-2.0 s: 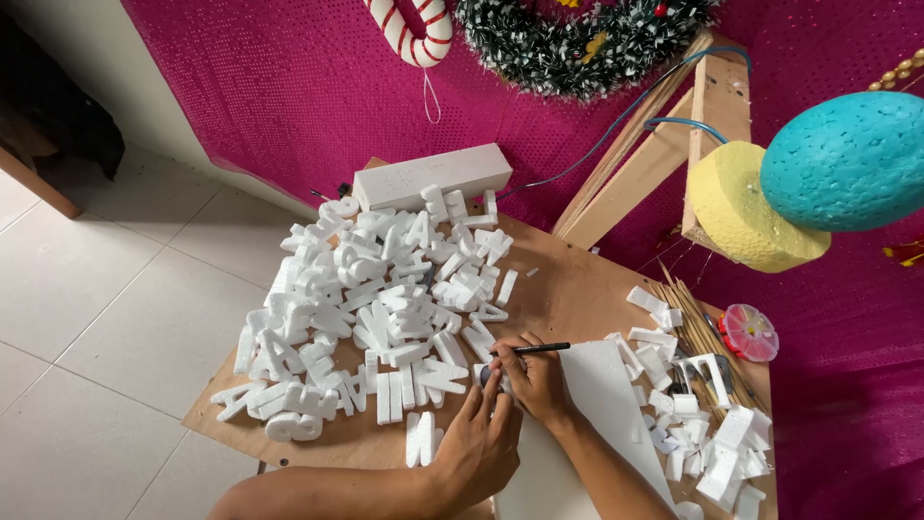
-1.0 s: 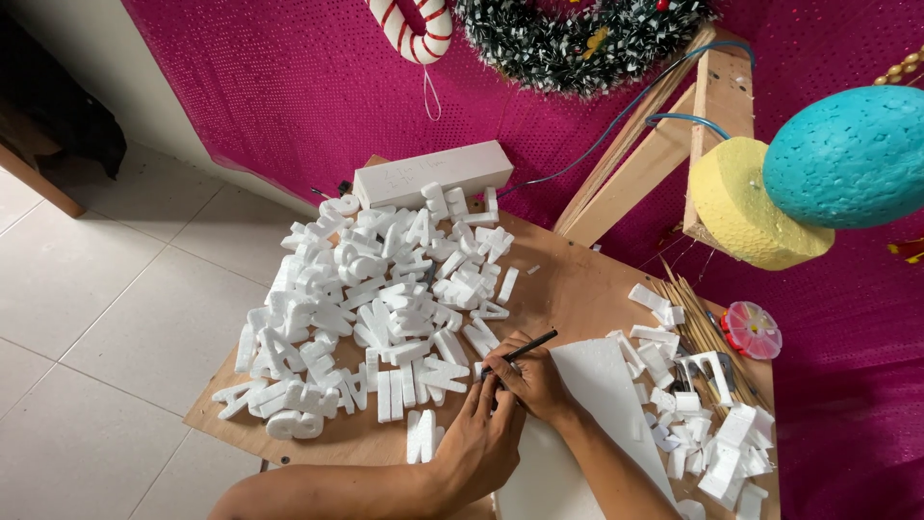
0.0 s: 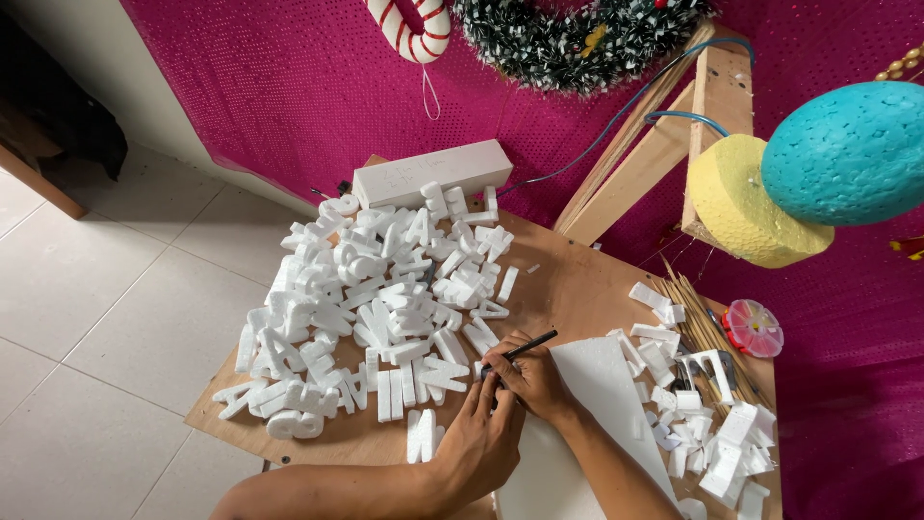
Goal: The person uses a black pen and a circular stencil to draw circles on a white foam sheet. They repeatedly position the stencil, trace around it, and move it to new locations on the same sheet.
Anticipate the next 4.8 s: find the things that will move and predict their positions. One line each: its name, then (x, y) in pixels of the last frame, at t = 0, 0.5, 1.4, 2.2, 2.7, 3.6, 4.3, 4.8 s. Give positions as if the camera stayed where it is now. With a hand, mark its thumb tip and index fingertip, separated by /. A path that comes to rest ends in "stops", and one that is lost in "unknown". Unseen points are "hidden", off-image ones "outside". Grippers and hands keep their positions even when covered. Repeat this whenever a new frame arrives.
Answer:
black pen: (523, 350) (524, 348) (527, 345) (537, 339) (532, 345) (531, 344) (535, 339) (559, 335)
right hand: (492, 355)/(487, 367) (493, 354)/(488, 363) (495, 350)/(490, 358) (506, 340)/(499, 354) (499, 349)/(493, 357) (500, 347)/(494, 355) (505, 344)/(501, 356) (531, 333)/(512, 344)

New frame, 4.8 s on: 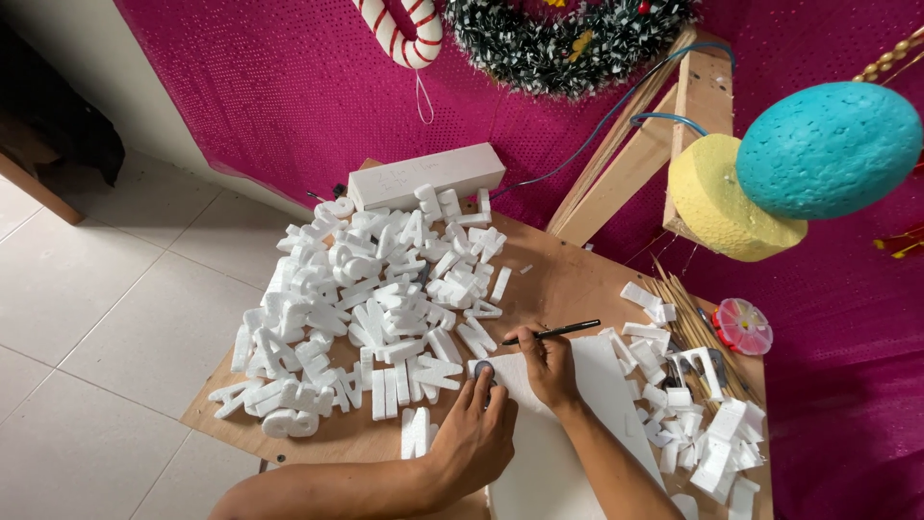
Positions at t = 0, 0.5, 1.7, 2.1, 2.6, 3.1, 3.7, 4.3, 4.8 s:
black pen: (552, 332) (559, 327) (557, 411) (554, 362) (550, 394) (544, 395) stops
small dark gray stencil: (484, 374) (521, 385) (509, 391) (498, 390) (491, 387) stops
left hand: (497, 425)/(499, 415) (536, 461)/(532, 405) (468, 358)/(475, 367) (478, 375)/(499, 362) (484, 387)/(495, 372) (481, 373)/(491, 370) (477, 370)/(487, 369) (476, 371)/(486, 373) (485, 390)/(489, 371)
right hand: (524, 330)/(506, 342) (535, 324)/(513, 337) (530, 412)/(526, 385) (533, 353)/(518, 339) (509, 400)/(511, 372) (500, 401)/(504, 375) stops

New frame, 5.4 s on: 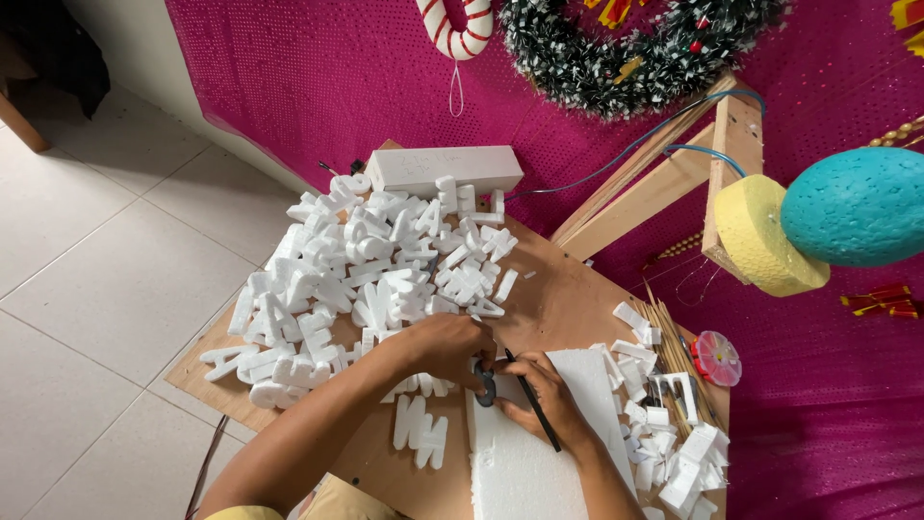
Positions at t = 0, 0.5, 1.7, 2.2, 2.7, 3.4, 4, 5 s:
black pen: (533, 400) (532, 399) (535, 397) (533, 398) (534, 399) (533, 399) (541, 374) (527, 384)
right hand: (498, 403)/(502, 374) (498, 404)/(501, 373) (490, 400)/(505, 370) (488, 400)/(502, 369) (491, 400)/(503, 372) (491, 401)/(502, 372) (509, 379)/(500, 391) (495, 384)/(495, 396)

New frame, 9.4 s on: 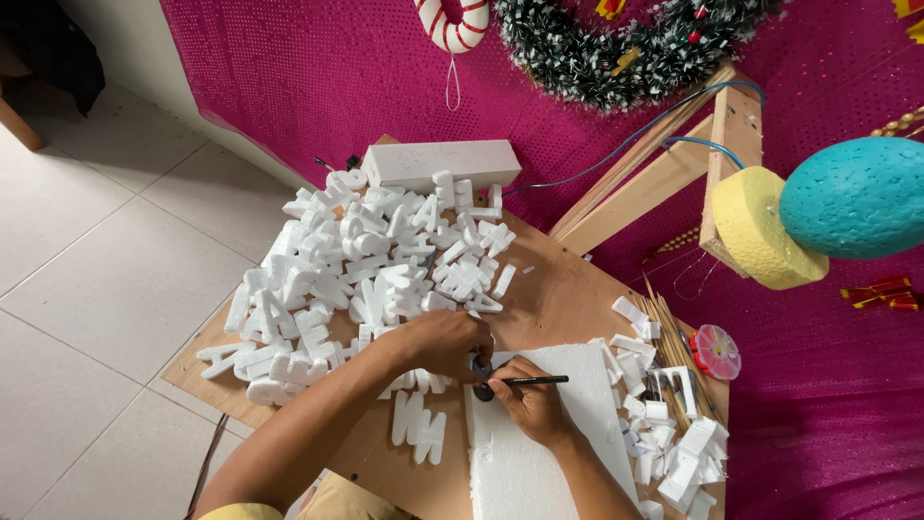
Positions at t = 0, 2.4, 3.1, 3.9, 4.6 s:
black pen: (527, 381) (546, 382) (554, 387) (559, 386) (565, 386)
small dark gray stencil: (482, 380) (511, 373) (509, 377) stops
right hand: (495, 380)/(495, 391) (510, 388)/(510, 354) (513, 391)/(519, 359) (510, 395)/(523, 361) (520, 385)/(527, 360)

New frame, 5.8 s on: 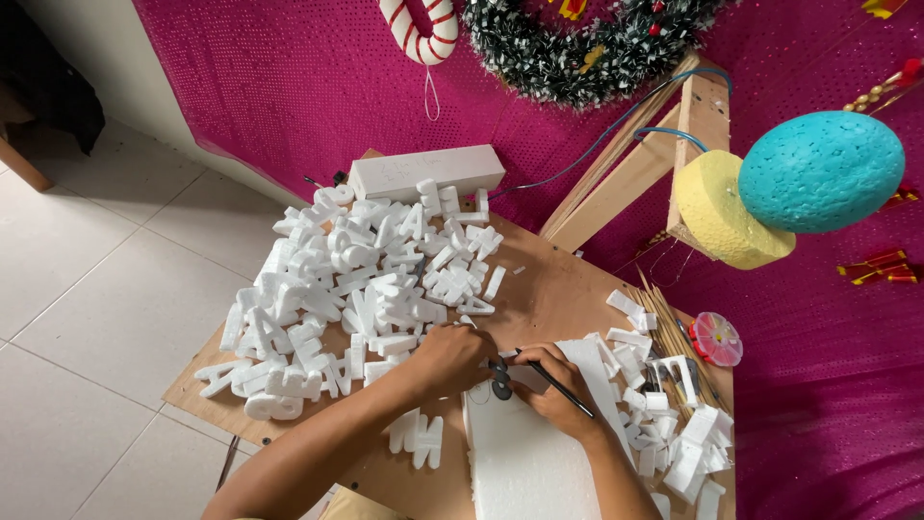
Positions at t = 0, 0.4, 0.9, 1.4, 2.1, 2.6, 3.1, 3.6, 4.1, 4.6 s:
right hand: (508, 384)/(514, 362) (507, 385)/(513, 363) (507, 385)/(512, 362) (506, 386)/(511, 362) (505, 386)/(509, 360) (506, 386)/(509, 360) (505, 386)/(509, 360) (506, 386)/(509, 359) (507, 385)/(510, 360) (531, 362)/(520, 358)

